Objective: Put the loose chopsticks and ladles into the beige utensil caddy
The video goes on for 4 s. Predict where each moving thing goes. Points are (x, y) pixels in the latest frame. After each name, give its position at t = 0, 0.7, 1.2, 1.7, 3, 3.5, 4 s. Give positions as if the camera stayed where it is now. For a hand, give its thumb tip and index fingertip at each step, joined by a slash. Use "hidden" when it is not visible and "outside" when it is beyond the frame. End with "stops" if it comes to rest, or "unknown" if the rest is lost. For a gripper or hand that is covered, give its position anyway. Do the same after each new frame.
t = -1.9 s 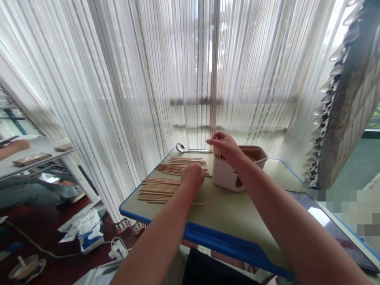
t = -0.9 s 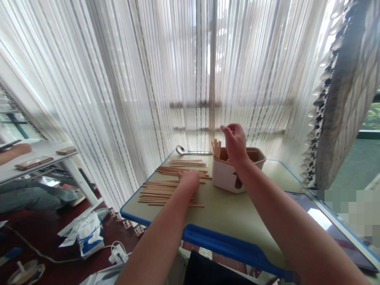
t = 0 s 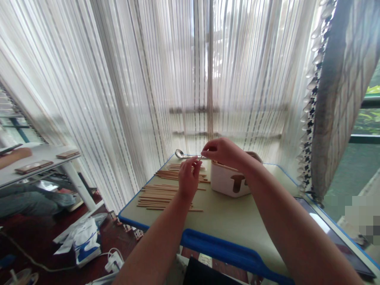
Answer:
wooden chopstick: (199, 161) (204, 154) (208, 146) hidden (222, 157) hidden hidden
left hand: (200, 163)/(198, 158) (201, 164)/(200, 159) (202, 164)/(204, 162) (205, 164)/(206, 168) (199, 168)/(200, 162) (202, 171)/(203, 167) (196, 179)/(200, 176)
right hand: (202, 153)/(203, 155) (211, 141)/(210, 143) (208, 134)/(210, 143) unknown

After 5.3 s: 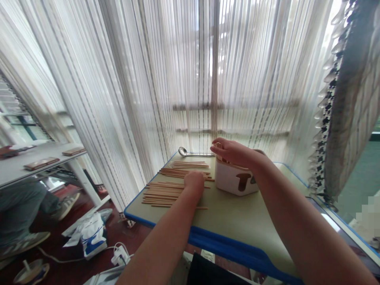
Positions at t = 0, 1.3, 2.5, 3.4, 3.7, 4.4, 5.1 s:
wooden chopstick: hidden hidden (204, 160) (222, 147) (223, 147) (236, 138) (236, 131)
left hand: (198, 177)/(201, 178) (201, 178)/(203, 180) (205, 163)/(206, 162) (218, 171)/(213, 178) (221, 171)/(212, 179) (223, 174)/(214, 169) (222, 174)/(216, 167)
right hand: (211, 148)/(213, 145) (213, 148)/(212, 148) (214, 158)/(212, 151) (228, 128)/(226, 131) (228, 131)/(226, 129) (248, 116)/(245, 112) (254, 112)/(250, 108)

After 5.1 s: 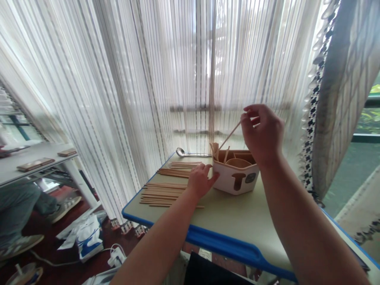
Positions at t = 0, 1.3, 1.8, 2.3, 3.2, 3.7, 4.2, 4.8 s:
wooden chopstick: (231, 133) (217, 147) (211, 152) (212, 151) hidden hidden hidden hidden
wooden chopstick: hidden hidden hidden hidden hidden (195, 178) (197, 179) (201, 152)
left hand: (218, 174)/(212, 167) (218, 174)/(212, 159) (216, 175)/(215, 164) (217, 175)/(215, 164) (200, 180)/(204, 181) (201, 183)/(201, 185) (209, 178)/(210, 179) (198, 162)/(200, 161)
right hand: (247, 115)/(243, 111) (217, 132)/(219, 134) (210, 143)/(214, 145) (210, 145)/(213, 147) (214, 133)/(216, 128) (221, 131)/(221, 131) (225, 129)/(225, 129) (205, 145)/(207, 139)

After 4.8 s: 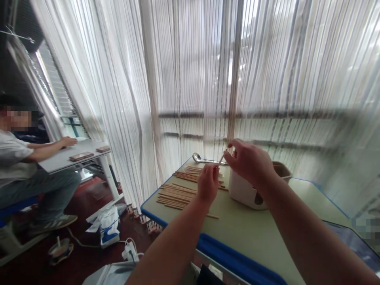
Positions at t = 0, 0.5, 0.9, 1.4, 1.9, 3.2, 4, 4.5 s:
wooden chopstick: (221, 159) (231, 161) (226, 161) (259, 184) (260, 179) (258, 173) (256, 175) (262, 177)
left hand: (217, 169)/(219, 168) (225, 174)/(225, 176) (223, 172)/(223, 173) (240, 186)/(237, 188) (239, 187)/(233, 190) (235, 183)/(234, 186) (222, 186)/(224, 185) (209, 193)/(214, 194)
right hand: (227, 152)/(229, 147) (235, 142)/(237, 141) (229, 153)/(229, 160) (263, 187)/(262, 187) (263, 180)/(261, 181) (261, 175)/(257, 174) (243, 175)/(245, 170) (252, 176)/(255, 171)

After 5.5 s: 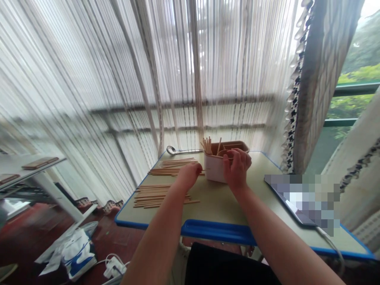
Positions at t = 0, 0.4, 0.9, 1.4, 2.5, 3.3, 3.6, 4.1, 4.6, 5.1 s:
wooden chopstick: (228, 155) (227, 156) (225, 157) (232, 157) (231, 158) (230, 155) (249, 154) (228, 118) (219, 130) (218, 140)
left hand: (199, 170)/(202, 171) (205, 164)/(207, 164) (206, 163)/(208, 162) (208, 168)/(211, 165) (210, 168)/(213, 164) (210, 168)/(211, 166) (207, 170)/(205, 165) (208, 172)/(205, 166) (202, 175)/(205, 171) (199, 175)/(201, 173)
right hand: (226, 156)/(228, 153) (217, 162)/(216, 159) (216, 161)/(215, 159) (235, 156)/(234, 154) (231, 156)/(233, 153) (233, 154)/(228, 156) (253, 150)/(247, 150) (226, 103)/(220, 108) (215, 121)/(216, 128) (217, 135)/(216, 138)

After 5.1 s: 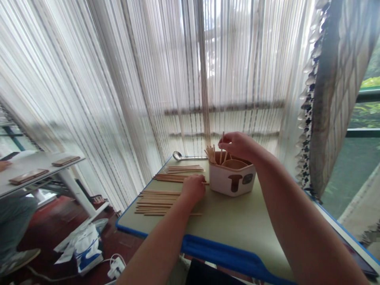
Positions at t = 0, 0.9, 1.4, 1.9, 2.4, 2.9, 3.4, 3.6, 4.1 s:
wooden chopstick: (222, 149) (223, 157) hidden hidden hidden hidden (218, 159) (218, 159) hidden
wooden chopstick: hidden hidden hidden hidden (175, 186) (177, 186) (180, 186) (185, 186) (203, 167)
left hand: (202, 184)/(204, 182) (198, 188)/(201, 187) (195, 188)/(199, 189) (192, 186)/(193, 186) (193, 182)/(199, 181) (191, 181)/(194, 182) (190, 182)/(193, 183) (191, 184)/(193, 184) (206, 171)/(210, 168)
right hand: (220, 144)/(220, 146) (220, 156)/(217, 155) (220, 158)/(218, 156) (215, 155)/(215, 154) (215, 154)/(216, 152) (223, 154)/(216, 148) (232, 152)/(227, 145) (234, 155)/(233, 150) (222, 169)/(226, 173)

